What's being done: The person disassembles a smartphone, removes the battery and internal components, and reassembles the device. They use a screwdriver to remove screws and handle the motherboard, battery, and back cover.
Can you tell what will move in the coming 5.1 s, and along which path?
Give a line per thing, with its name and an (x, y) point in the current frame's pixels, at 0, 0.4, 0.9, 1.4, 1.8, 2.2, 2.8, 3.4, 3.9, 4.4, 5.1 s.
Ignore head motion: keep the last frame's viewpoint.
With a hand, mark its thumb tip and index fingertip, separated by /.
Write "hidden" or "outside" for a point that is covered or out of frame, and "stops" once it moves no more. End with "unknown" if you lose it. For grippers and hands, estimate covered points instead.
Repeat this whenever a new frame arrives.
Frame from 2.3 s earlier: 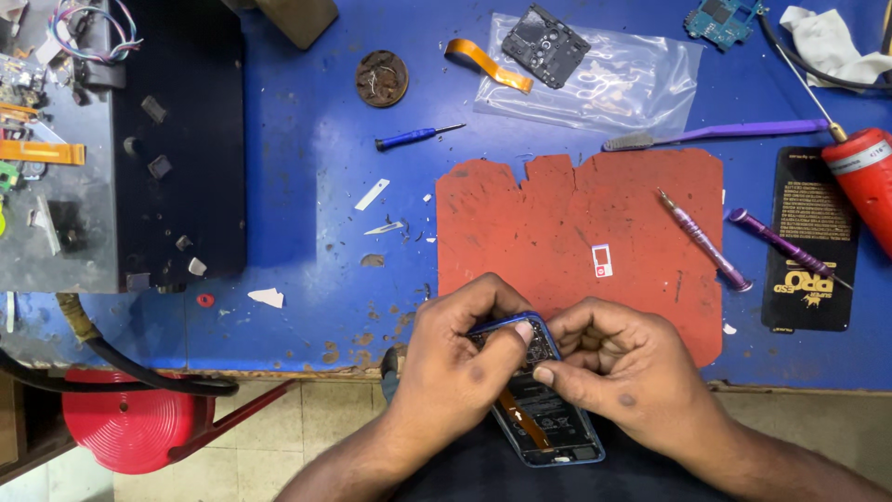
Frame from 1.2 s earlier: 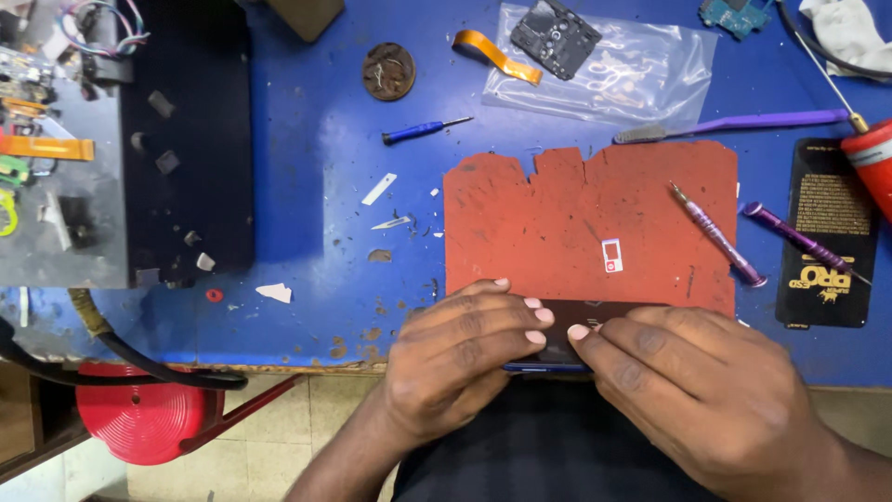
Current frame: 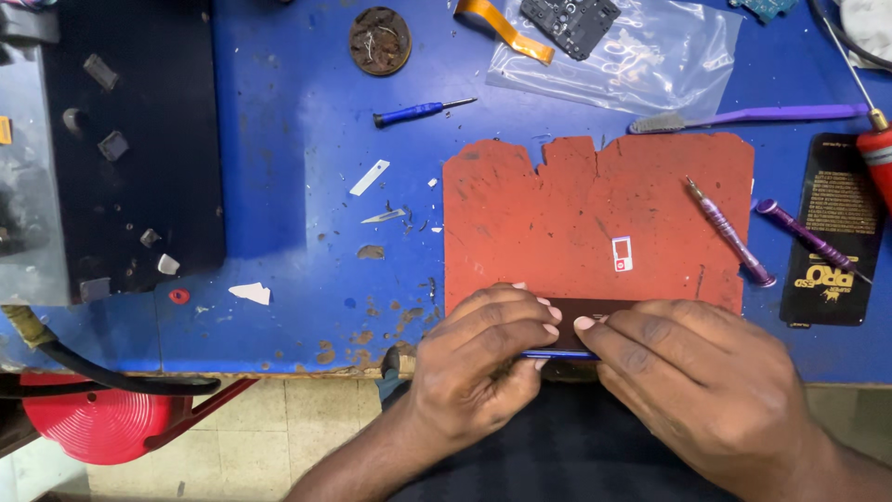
blue smartphone with open back: (569, 329) (568, 330) (571, 359) (570, 363) (569, 352) (533, 336) (529, 337) (544, 349) (544, 356) (544, 351) (538, 348)
left hand: (544, 355)/(544, 336) (544, 349)/(545, 327) (536, 320)/(541, 275) (532, 314)/(541, 270) (522, 301)/(535, 252) (423, 264)/(542, 204) (432, 252)/(555, 214) (468, 254)/(582, 228) (472, 253)/(587, 236) (470, 248)/(584, 232) (455, 240)/(575, 221)
right hand: (605, 361)/(593, 326) (600, 361)/(591, 322) (598, 362)/(567, 322) (588, 353)/(564, 313) (590, 344)/(571, 301) (568, 337)/(588, 283) (647, 305)/(642, 285) (655, 290)/(661, 269) (648, 285)/(651, 270) stops

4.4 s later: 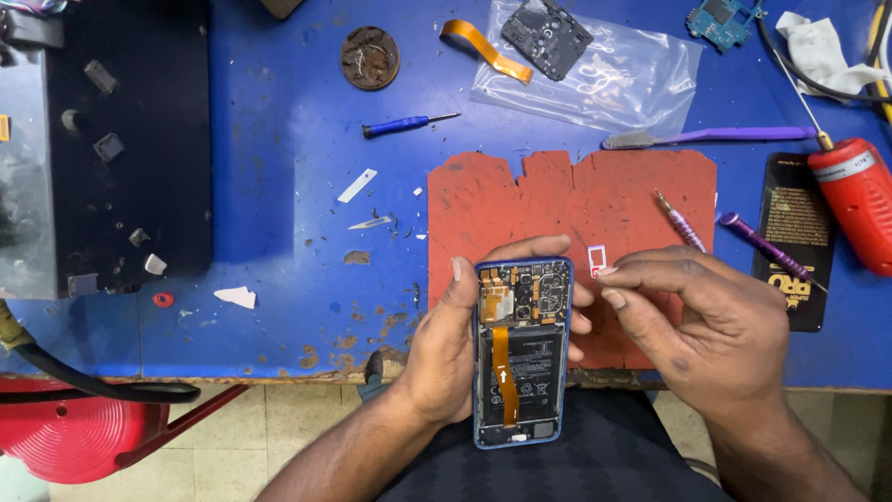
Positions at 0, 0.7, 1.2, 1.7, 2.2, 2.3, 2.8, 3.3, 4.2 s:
blue smartphone with open back: (521, 351) (515, 348) (536, 242) (553, 262) (555, 261) (533, 272) (515, 290) (523, 300) (529, 303)
left hand: (451, 252)/(557, 239) (437, 244)/(549, 229) (499, 239)/(478, 120) (489, 236)/(498, 132) (525, 300)/(463, 156) (511, 312)/(470, 165) (495, 260)/(508, 199) (488, 262)/(494, 195) (485, 275)/(497, 211)
right hand: (614, 289)/(618, 272) (616, 290)/(619, 273) (573, 338)/(548, 242) (649, 260)/(523, 262) (577, 361)/(550, 245) (531, 367)/(542, 251) (574, 332)/(573, 263) (591, 322)/(573, 272) (601, 323)/(581, 275)

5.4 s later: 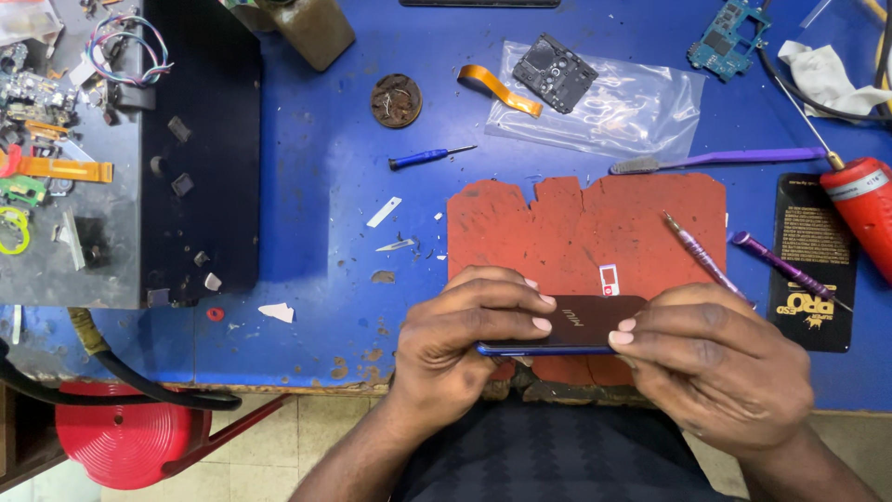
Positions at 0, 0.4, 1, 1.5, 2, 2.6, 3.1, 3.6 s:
blue smartphone with open back: (574, 326) (578, 327) (538, 324) (496, 346) (493, 355) (496, 362) (517, 374) (516, 374)
left hand: (491, 356)/(540, 325) (508, 351)/(541, 324) (397, 300)/(496, 210) (385, 270)/(492, 250) (412, 267)/(509, 260) (427, 261)/(525, 261) (460, 266)/(548, 275) (461, 265)/(549, 269)
right hand: (623, 338)/(627, 329) (626, 342)/(629, 326) (606, 325)/(598, 294) (607, 342)/(606, 329) (605, 287)/(607, 269) (553, 310)/(548, 295) (516, 320)/(525, 305) (514, 303)/(513, 289)

